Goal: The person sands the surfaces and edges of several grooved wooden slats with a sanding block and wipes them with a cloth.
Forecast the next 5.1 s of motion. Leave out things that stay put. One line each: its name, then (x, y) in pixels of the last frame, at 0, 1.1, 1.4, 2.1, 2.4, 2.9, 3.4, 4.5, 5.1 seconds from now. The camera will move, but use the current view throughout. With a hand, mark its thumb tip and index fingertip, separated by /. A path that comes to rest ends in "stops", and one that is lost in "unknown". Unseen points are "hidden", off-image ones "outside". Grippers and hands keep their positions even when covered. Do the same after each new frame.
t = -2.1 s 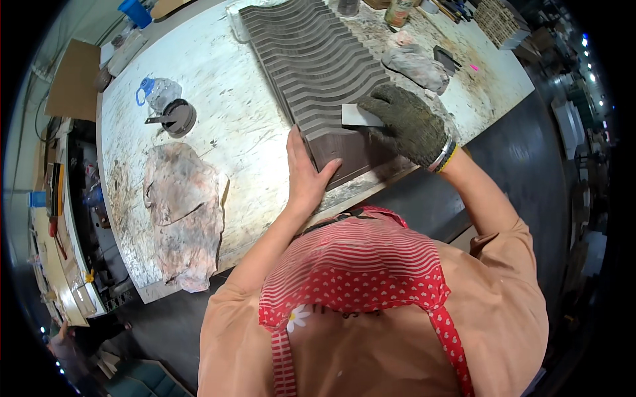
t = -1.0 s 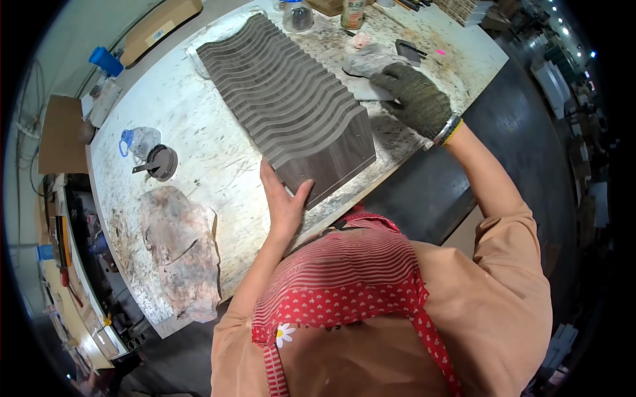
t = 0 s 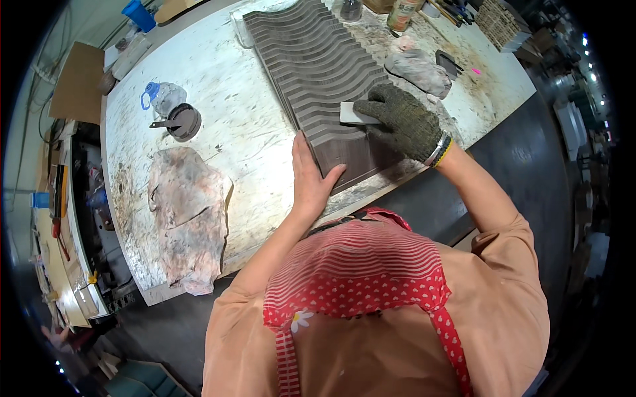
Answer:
light gray sanding block: (356, 113) (334, 92) (333, 104) (384, 77) (386, 59) (315, 90) (353, 92) (310, 86) (320, 89)
right hand: (373, 124)/(360, 103) (348, 107)/(335, 82) (350, 118)/(339, 93) (407, 80)/(390, 68) (403, 72)/(392, 50) (337, 101)/(318, 80) (378, 100)/(359, 84) (328, 97)/(312, 76) (340, 100)/(329, 80)

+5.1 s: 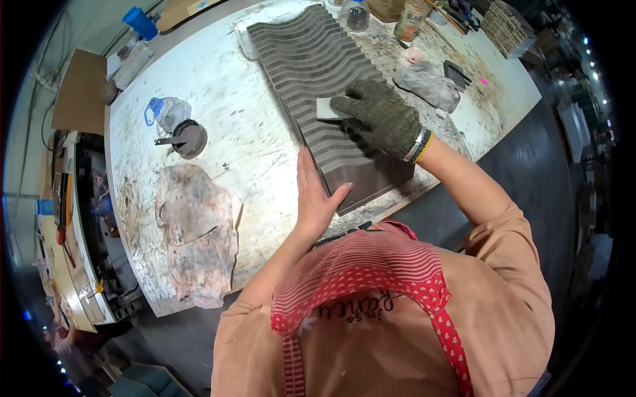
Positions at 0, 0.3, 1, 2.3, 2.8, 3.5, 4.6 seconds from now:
light gray sanding block: (331, 109) (359, 105) (400, 66) (327, 97) (311, 109) (335, 100) (400, 79)
right hand: (351, 121)/(340, 100) (381, 110)/(367, 97) (415, 78)/(404, 59) (346, 112)/(331, 91) (336, 121)/(323, 101) (358, 107)/(343, 87) (416, 90)/(407, 69)

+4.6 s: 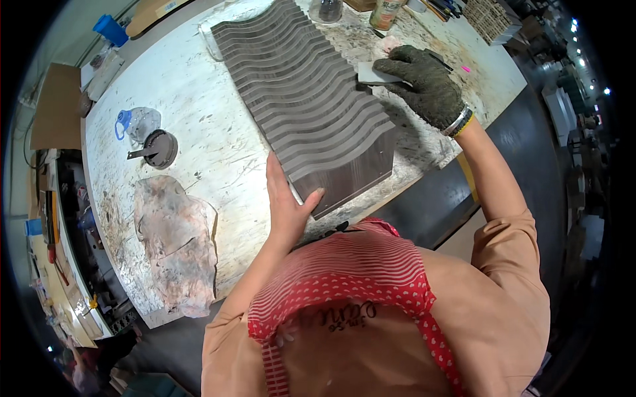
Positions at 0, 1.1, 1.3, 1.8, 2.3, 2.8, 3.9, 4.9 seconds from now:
light gray sanding block: (374, 73) (373, 61) (365, 71) (367, 65) (355, 72) (361, 58) (355, 76) (265, 95)
right hand: (391, 84)/(381, 62) (392, 69)/(379, 54) (386, 78)/(375, 58) (380, 87)/(369, 60) (375, 85)/(364, 62) (376, 71)/(369, 52) (371, 85)/(362, 63) (287, 96)/(276, 88)

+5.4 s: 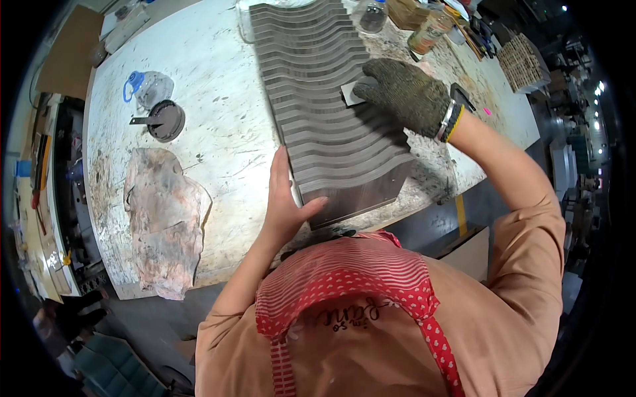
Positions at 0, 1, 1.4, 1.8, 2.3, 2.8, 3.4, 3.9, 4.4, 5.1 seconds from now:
light gray sanding block: (352, 93) (294, 104) (312, 108) (360, 99) (413, 77) (353, 92) (387, 71) (386, 81) (396, 80) (330, 73)
right hand: (381, 94)/(361, 83) (320, 117)/(308, 98) (342, 122)/(324, 98) (388, 102)/(368, 90) (423, 91)/(411, 78) (370, 94)/(363, 85) (408, 81)/(388, 69) (406, 95)/(393, 76) (410, 98)/(407, 75) (352, 86)/(342, 58)

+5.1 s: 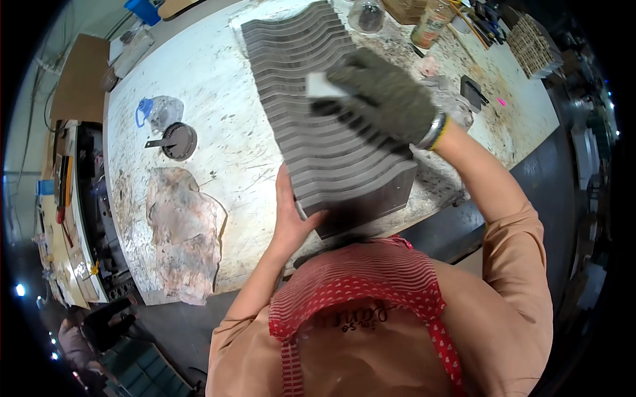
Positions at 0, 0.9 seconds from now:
light gray sanding block: (322, 85) (355, 82)
right hand: (345, 96)/(332, 68) (384, 80)/(362, 70)

